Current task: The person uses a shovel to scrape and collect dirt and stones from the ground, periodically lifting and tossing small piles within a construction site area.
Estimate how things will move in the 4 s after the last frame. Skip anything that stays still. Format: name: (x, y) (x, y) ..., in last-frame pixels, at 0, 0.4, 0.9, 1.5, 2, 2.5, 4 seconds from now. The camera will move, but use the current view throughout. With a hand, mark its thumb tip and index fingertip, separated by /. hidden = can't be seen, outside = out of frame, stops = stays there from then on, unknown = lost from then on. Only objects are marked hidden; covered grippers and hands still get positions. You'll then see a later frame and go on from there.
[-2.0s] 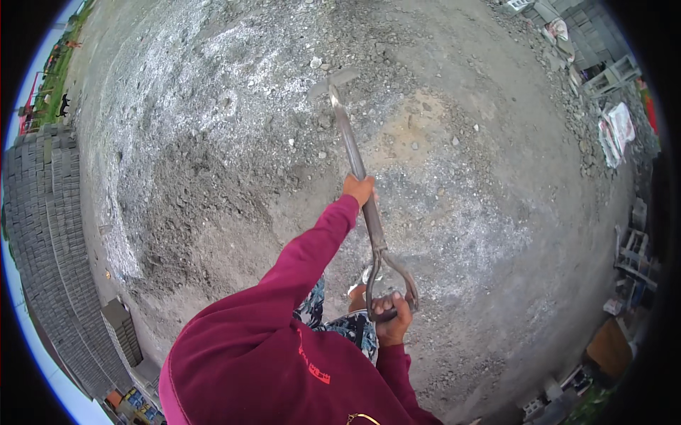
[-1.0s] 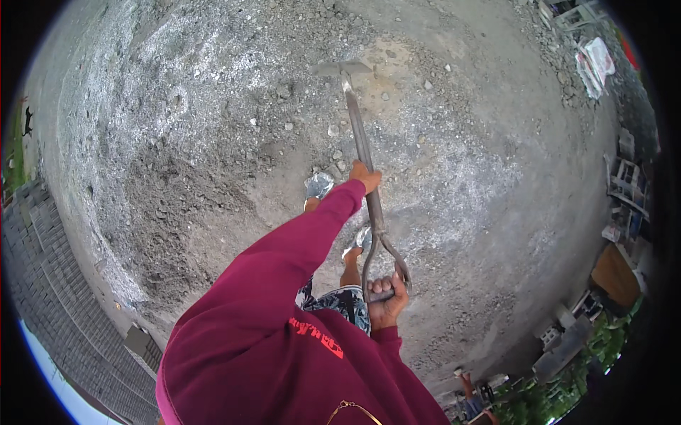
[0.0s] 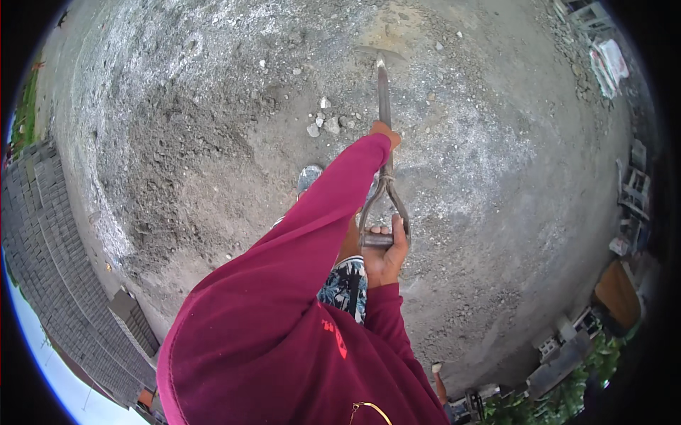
metal shovel with D-handle: (385, 122) (364, 197) (348, 183) (409, 252) (403, 242) (416, 234) (455, 265)
bunch of small gray stones: (330, 119) (311, 126) (321, 134) (364, 184) (368, 177) stops
left hand: (397, 134)/(376, 126) (384, 217)/(366, 208) (373, 186)/(367, 194) (421, 259)/(409, 259) (423, 248)/(411, 245) (351, 208)/(356, 218) (370, 254)/(379, 257)
right hand: (401, 220)/(397, 216) (392, 319)/(394, 307) (399, 276)/(401, 264) (448, 356)/(449, 341) (439, 340)/(436, 334) (515, 243)/(517, 227) (496, 286)/(485, 255)

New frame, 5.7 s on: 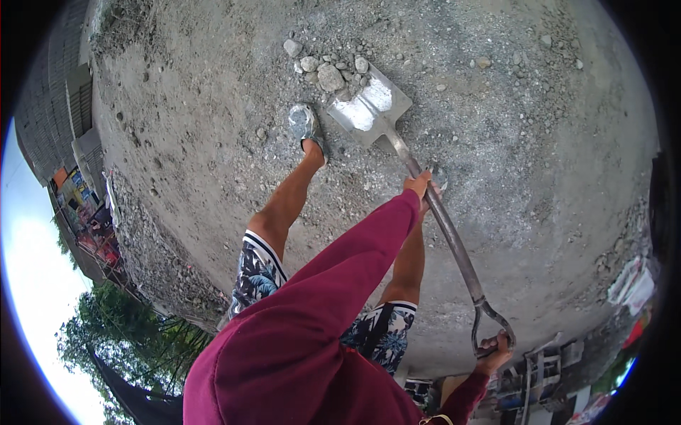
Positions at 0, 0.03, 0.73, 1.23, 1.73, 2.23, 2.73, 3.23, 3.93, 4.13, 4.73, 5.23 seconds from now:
metal shovel with D-handle: (426, 186) (421, 183) (368, 143) (154, 63) (111, 159) (155, 249) (160, 276) (150, 271) (131, 281) (132, 260) (99, 234) (89, 172)
bunch of small gray stones: (327, 72) (327, 72) (308, 57) (141, 38) (134, 147) (225, 280) (231, 307) (193, 301) hidden hidden hidden hidden
left hand: (429, 170)/(428, 175) (428, 170)/(427, 175) (371, 126)/(369, 129) (159, 47)/(165, 49) (119, 146)/(128, 145) (174, 239)/(179, 235) (196, 268)/(194, 264) (185, 269)/(183, 267) (140, 280)/(144, 278) (145, 253)/(148, 250) (109, 225)/(113, 224) (98, 199)/(104, 194)
right hand: (502, 332)/(502, 333) (501, 332)/(501, 332) (454, 295)/(454, 298) (266, 117)/(270, 120) (74, 133)/(77, 131) (80, 161)/(80, 157) (110, 234)/(109, 230) (117, 251)/(117, 247) (116, 267)/(119, 265) (112, 258)/(114, 253) (105, 269)/(98, 261) (102, 187)/(97, 176)

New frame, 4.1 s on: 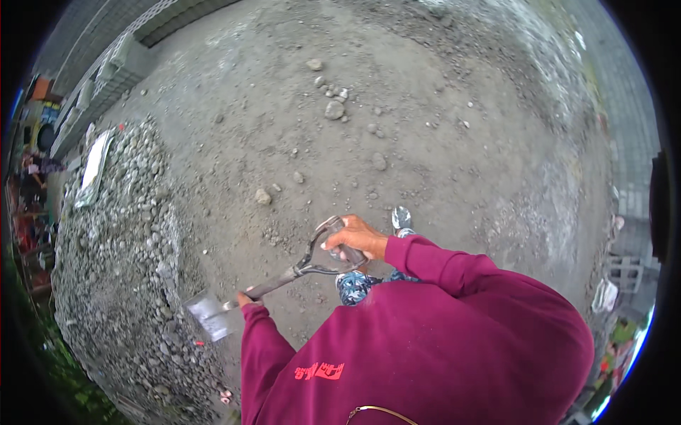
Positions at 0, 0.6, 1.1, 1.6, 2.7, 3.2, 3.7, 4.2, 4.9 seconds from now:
metal shovel with D-handle: (255, 292) (482, 155) (489, 93) (417, 64) (400, 106) (379, 110) (305, 53) (359, 99) (384, 133)
bunch of large gray stones: (331, 98) (331, 98) (331, 98) (331, 98) (331, 98) (331, 98) (300, 76) (340, 123) (352, 137)
left hand: (239, 291)/(245, 289) (473, 167)/(472, 172) (404, 103)/(407, 114) (394, 103)/(395, 121) (344, 133)/(346, 145) (393, 135)/(393, 143) (332, 67)/(321, 73) (381, 119)/(383, 129) (399, 150)/(398, 160)
right hand: (329, 245)/(327, 235) (504, 232)/(513, 197) (473, 119)/(477, 104) (400, 93)/(409, 78) (378, 163)/(384, 137) (376, 161)/(382, 118) (331, 81)/(318, 64) (381, 139)/(367, 108) (396, 188)/(389, 156)

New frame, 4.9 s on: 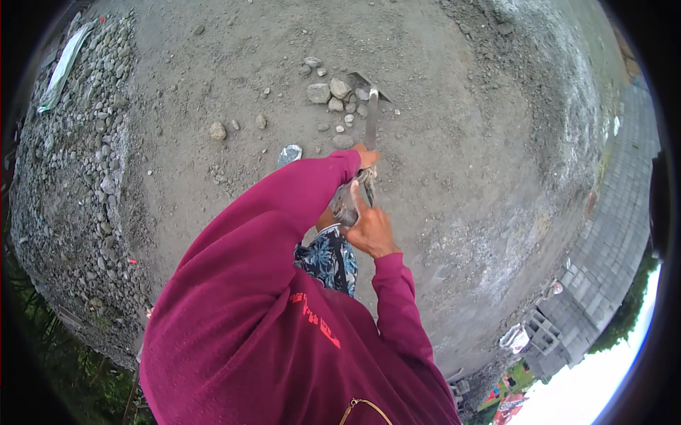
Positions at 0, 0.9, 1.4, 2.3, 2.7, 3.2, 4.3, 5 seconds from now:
metal shovel with D-handle: (370, 138) (291, 121) (335, 120) (420, 176) (332, 128) (317, 113) (43, 147) (190, 162)
bunch of large gray stones: (338, 98) (312, 101) (322, 112) (337, 113) (281, 82) (228, 72) hidden hidden
left hand: (380, 157)/(373, 165) (324, 133)/(318, 139) (367, 136)/(367, 146) (419, 169)/(417, 173) (322, 117)/(319, 120) (308, 107)/(308, 111) (52, 140)/(60, 144) (222, 147)/(227, 146)
right hand: (350, 227)/(360, 183) (281, 214)/(279, 170) (347, 212)/(344, 161) (506, 236)/(505, 240) (418, 174)/(418, 176) (441, 170)/(441, 173) (60, 135)/(67, 127) (244, 143)/(200, 146)

